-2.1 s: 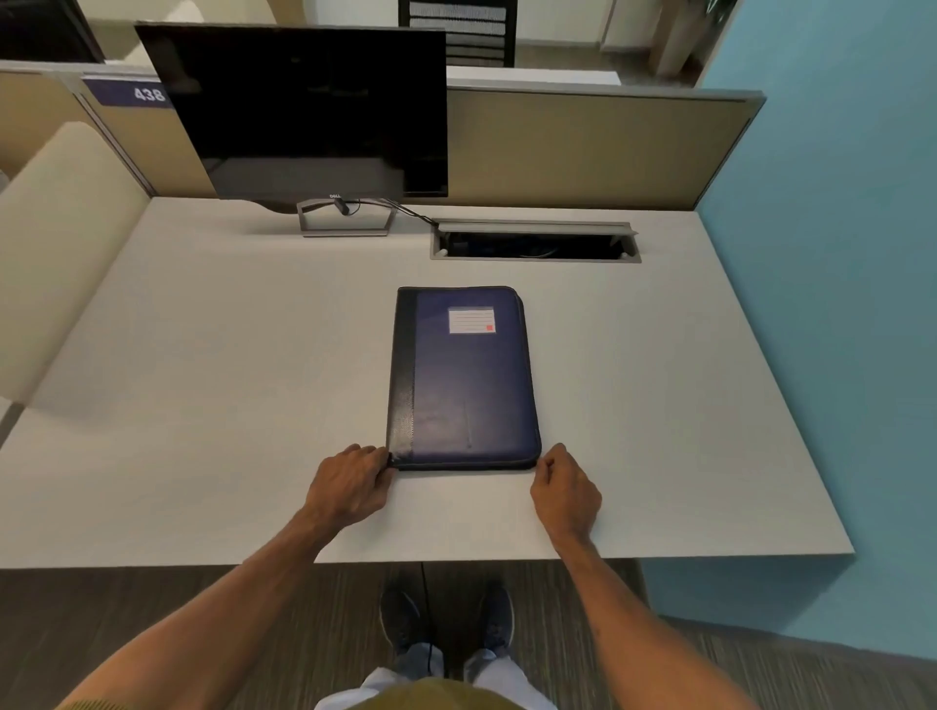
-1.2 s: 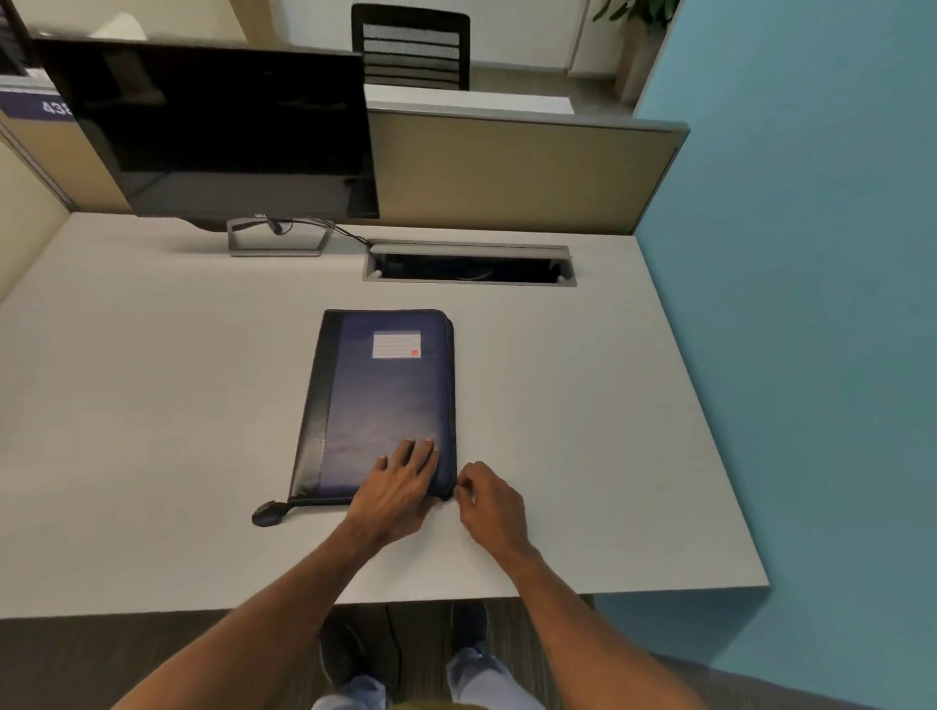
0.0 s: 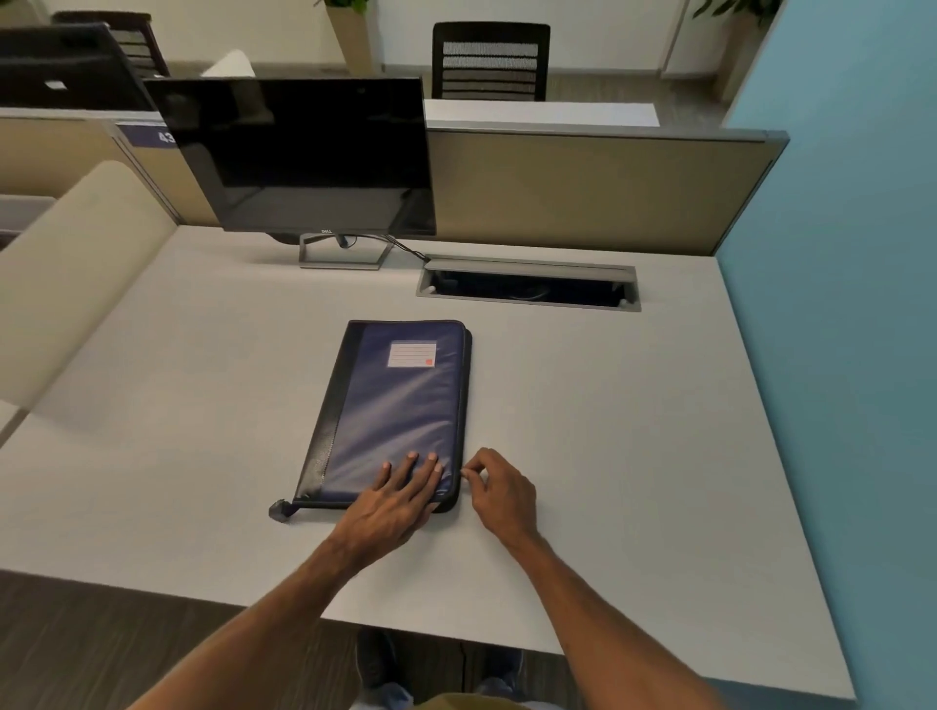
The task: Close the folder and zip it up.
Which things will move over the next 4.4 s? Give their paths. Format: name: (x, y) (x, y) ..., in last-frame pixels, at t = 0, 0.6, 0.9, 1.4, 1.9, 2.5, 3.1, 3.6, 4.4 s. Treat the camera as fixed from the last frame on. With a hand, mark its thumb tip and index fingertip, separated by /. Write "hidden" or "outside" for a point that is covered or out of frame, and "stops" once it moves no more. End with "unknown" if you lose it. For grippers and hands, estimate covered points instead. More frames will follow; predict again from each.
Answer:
left hand: (421, 521)/(428, 474) (448, 493)/(419, 450) (434, 498)/(411, 452) (422, 499)/(407, 452) (356, 501)/(354, 516) (373, 502)/(377, 517) (364, 503)/(359, 514) (355, 515)/(350, 523) (413, 439)/(397, 425)
right hand: (469, 465)/(476, 472) (448, 484)/(452, 488) (430, 493)/(433, 489) (431, 477)/(438, 478) (426, 488)/(434, 487) (431, 493)/(435, 494) (418, 503)/(423, 506) (459, 421)/(461, 424) (463, 409)/(467, 411)

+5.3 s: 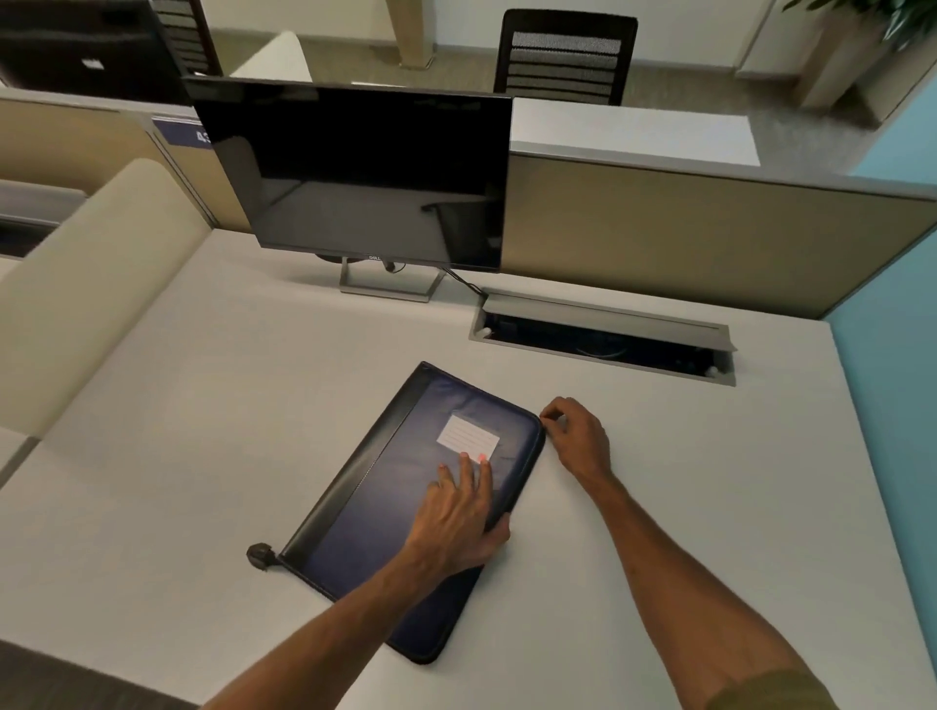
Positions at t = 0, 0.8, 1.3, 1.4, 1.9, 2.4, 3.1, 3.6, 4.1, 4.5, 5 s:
navy blue zippered folder: (419, 501) (429, 485) (426, 488) (425, 487) (422, 488) (408, 508) (383, 507) (358, 496) (329, 520) (317, 525) (318, 523)
left hand: (503, 515)/(478, 469) (427, 404)/(399, 381) (429, 405)/(403, 379) (429, 404)/(403, 380) (504, 423)/(471, 374) (524, 479)/(515, 448) (483, 510)/(482, 464) (481, 480)/(479, 454) (465, 515)/(429, 500) (444, 511)/(421, 509) (440, 521)/(422, 512)
right hand: (550, 420)/(550, 422) (535, 394)/(533, 398) (536, 400)/(535, 403) (532, 396)/(532, 400) (539, 401)/(535, 407) (550, 445)/(545, 446) (528, 444)/(528, 447) (497, 439)/(496, 439) (473, 502)/(474, 503) (465, 506)/(465, 512) (446, 442)/(444, 447)

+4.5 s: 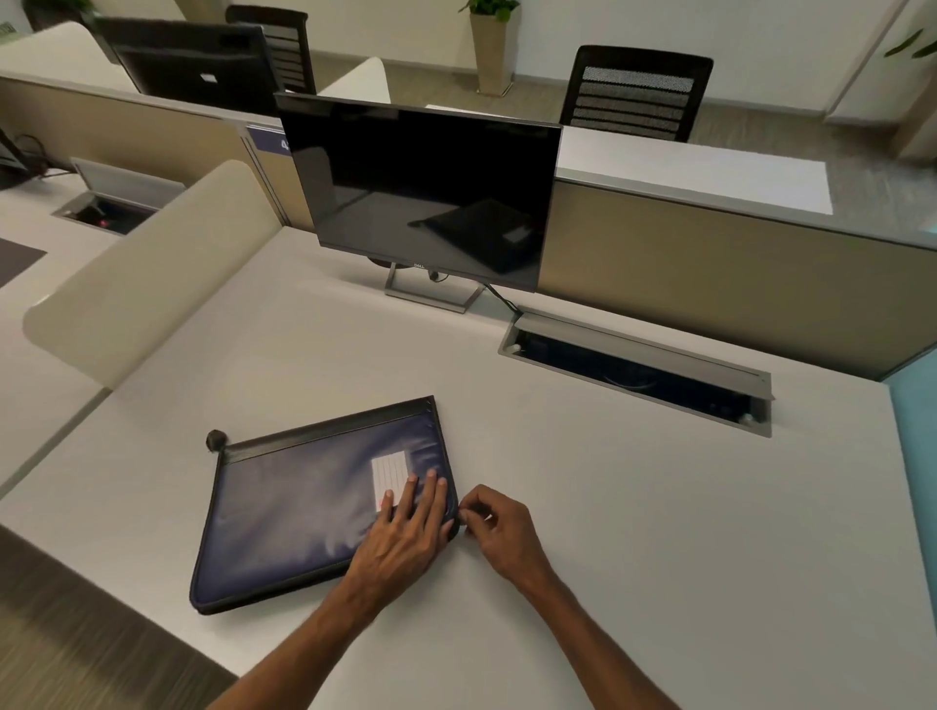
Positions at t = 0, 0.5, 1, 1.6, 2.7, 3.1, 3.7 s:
navy blue zippered folder: (326, 502) (328, 500) (335, 496) (340, 495) (417, 513) stops
left hand: (444, 510)/(426, 506) (439, 519)/(426, 509) (443, 536)/(434, 500) (456, 526)/(451, 478) (476, 476)/(467, 463) (381, 485)/(376, 443) (380, 504)/(372, 447)
right hand: (466, 510)/(466, 515) (458, 446)/(456, 450) (460, 405)/(454, 409) (466, 418)/(473, 415) (488, 542)/(497, 560) (494, 533)/(514, 525) (456, 533)/(503, 505)

